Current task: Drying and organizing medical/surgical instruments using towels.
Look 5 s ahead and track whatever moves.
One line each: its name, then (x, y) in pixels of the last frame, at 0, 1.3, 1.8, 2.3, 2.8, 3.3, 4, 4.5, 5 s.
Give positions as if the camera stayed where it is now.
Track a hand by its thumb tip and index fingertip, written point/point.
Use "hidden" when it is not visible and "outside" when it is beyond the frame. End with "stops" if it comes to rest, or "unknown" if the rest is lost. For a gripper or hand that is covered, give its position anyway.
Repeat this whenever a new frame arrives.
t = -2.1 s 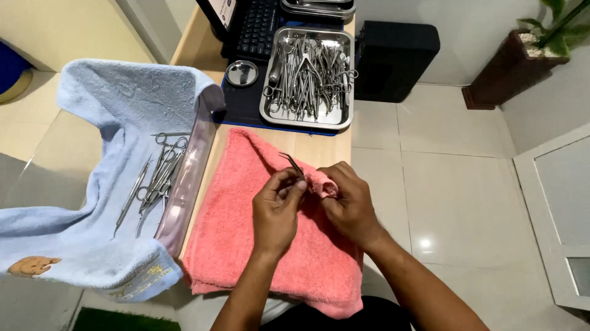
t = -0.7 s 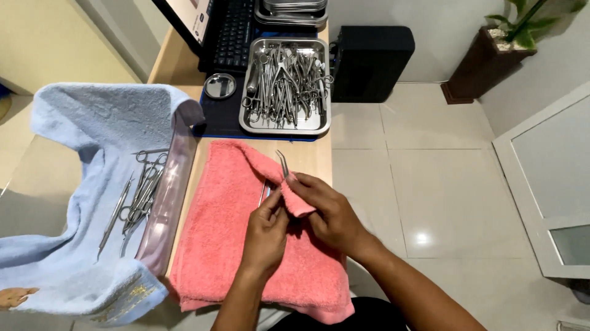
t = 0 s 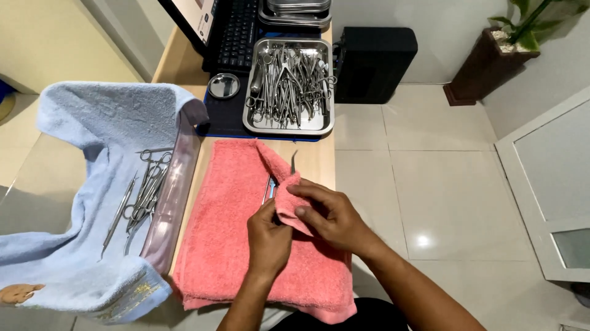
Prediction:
curved steel tweezers: (292, 173) (282, 179) (286, 171) stops
pink towel: (263, 234) (272, 221) stops
left hand: (292, 216)/(297, 203) (285, 203)/(281, 182) (265, 201)/(256, 172) (263, 201)/(249, 174) stops
right hand: (298, 209)/(292, 189) (280, 186)/(276, 170) (283, 171)/(281, 161) (284, 175)/(294, 148) (282, 178)/(291, 151) stops

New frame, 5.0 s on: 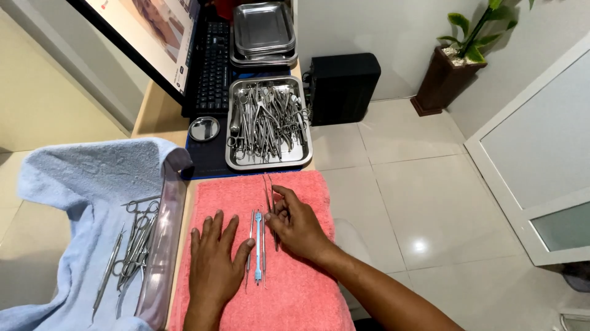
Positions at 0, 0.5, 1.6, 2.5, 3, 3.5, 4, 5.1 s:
curved steel tweezers: (273, 210) (272, 209) (271, 209) (279, 128) hidden hidden hidden hidden
left hand: (252, 241)/(234, 217) (251, 241)/(234, 217) (251, 242)/(235, 218) (261, 237)/(248, 221) (254, 237)/(245, 221) (264, 257)/(255, 255) (259, 254)/(252, 257) (270, 253)/(270, 237)
right hand: (267, 218)/(272, 189) (267, 217)/(272, 190) (264, 218)/(267, 192) (272, 122)/(278, 111) (293, 143)/(297, 135) (306, 194)/(316, 183) (298, 196)/(321, 172) (283, 200)/(277, 195)

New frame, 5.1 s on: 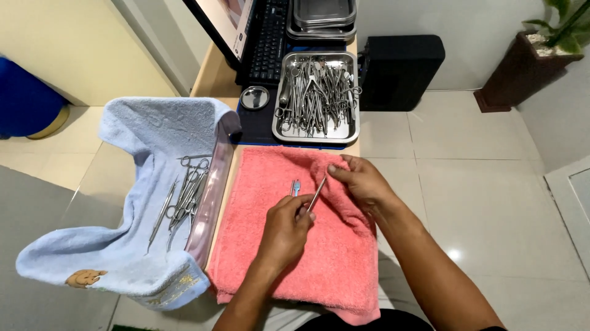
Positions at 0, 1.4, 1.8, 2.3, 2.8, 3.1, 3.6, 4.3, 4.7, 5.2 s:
pink towel: (297, 228) (296, 230) (298, 230) (297, 229) (295, 236) (292, 239) (292, 241) (290, 223) stops
thin steel dental probe: (314, 199) (314, 206) (316, 220) (310, 188) (301, 173) (278, 165) (275, 157) (301, 172) (335, 114) (331, 109)
left hand: (311, 213)/(313, 200) (318, 209)/(315, 198) (320, 214)/(325, 207) (317, 202)/(314, 200) (299, 164)/(301, 166) (262, 150)/(268, 151) (279, 160)/(277, 148) (306, 178)/(304, 163) (280, 183)/(279, 181) (277, 183)/(277, 183)
right hand: (329, 168)/(323, 163) (323, 180)/(314, 166) (329, 166)/(327, 165) (315, 184)/(308, 187) (306, 191)/(302, 191) (306, 198)/(305, 201) (314, 212)/(307, 201) (309, 193)/(308, 184) (333, 119)/(337, 112) (329, 94)/(333, 90)

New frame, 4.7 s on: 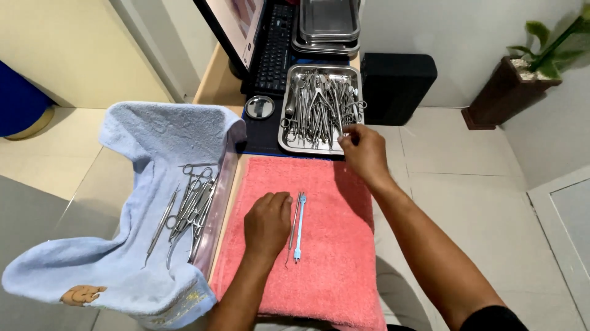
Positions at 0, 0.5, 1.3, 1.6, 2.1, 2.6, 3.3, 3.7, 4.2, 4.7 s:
pink towel: (299, 239) (299, 239) (306, 246) (306, 252) (304, 253) (304, 251) (299, 255) (301, 254) stops
hooked steel dental explorer: (293, 228) (293, 228) (293, 228) (305, 229) (320, 216) (345, 234) (319, 208) (331, 207) (340, 220) (344, 234)
left hand: (288, 198)/(287, 196) (286, 199)/(284, 198) (300, 236)/(292, 237) (300, 238)/(288, 232) (312, 214)/(309, 210) (331, 232)/(331, 224) (314, 215)/(314, 207) (319, 207)/(320, 203) (325, 215)/(325, 214) (329, 237)/(331, 238)
right hand: (340, 137)/(344, 130) (336, 112)/(340, 108) (366, 190)/(368, 183) (355, 199)/(365, 178) (346, 210)/(339, 192) (336, 206)/(345, 191) (325, 229)/(327, 224) (341, 221)/(334, 207) (335, 208)/(331, 193) (342, 195)/(335, 191)

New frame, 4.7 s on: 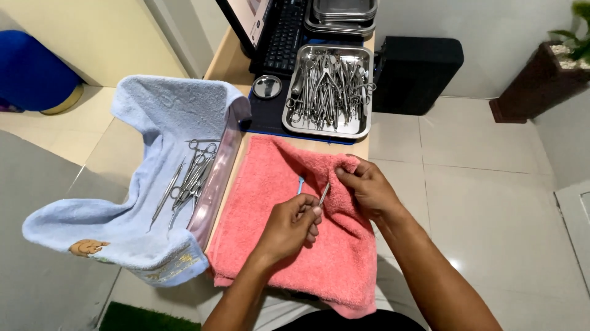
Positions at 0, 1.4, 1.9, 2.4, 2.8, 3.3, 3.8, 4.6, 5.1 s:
hooked steel dental explorer: (323, 198) (323, 192) (334, 121) (315, 77) hidden hidden hidden hidden hidden
light blue double-ended dental tool: (301, 187) (301, 187) (301, 187) (301, 187) (301, 187) (301, 187) (306, 184) (326, 192) (320, 194)
left hand: (320, 210)/(322, 212) (321, 209)/(322, 202) (271, 186)/(268, 185) (270, 181)/(266, 184) (268, 180)/(263, 183) (300, 208)/(282, 206) (311, 197)/(301, 195) (329, 206)/(325, 197) (321, 206)/(322, 202)
right hand: (338, 171)/(332, 167) (323, 196)/(320, 195) (330, 108)/(330, 109) (305, 67)/(311, 67) (317, 68)/(322, 64) (365, 162)/(380, 156) (364, 164)/(387, 152) (329, 177)/(324, 172) (334, 166)/(328, 164)

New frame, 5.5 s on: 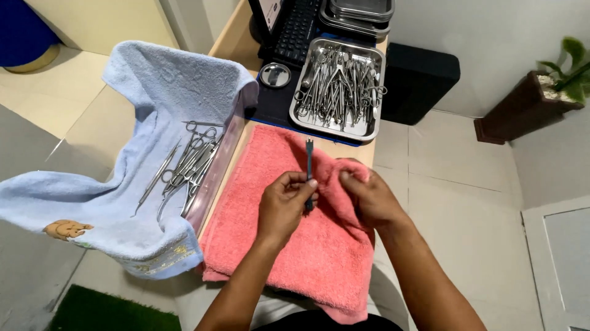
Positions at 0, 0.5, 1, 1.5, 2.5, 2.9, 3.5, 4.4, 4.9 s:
pink towel: (290, 221) (290, 225) (289, 224) (292, 224) (291, 200) stops
light blue double-ended dental tool: (309, 177) (307, 164) (298, 161) (290, 149) (324, 88) (319, 69) (308, 71) stops
left hand: (314, 182)/(312, 182) (311, 165)/(310, 162) (305, 160)/(301, 157) (294, 149)/(290, 132) (307, 204)/(294, 167) (305, 200)/(292, 163) (224, 185)/(218, 196) (169, 164)/(157, 163) (159, 158)/(158, 157)
right hand: (348, 168)/(338, 166) (320, 195)/(319, 193) (327, 187)/(326, 169) (341, 175)/(337, 175) (321, 99)/(323, 93) (312, 84)/(316, 86) (184, 115)/(185, 109) (189, 143)/(183, 144) (195, 139)/(189, 140)

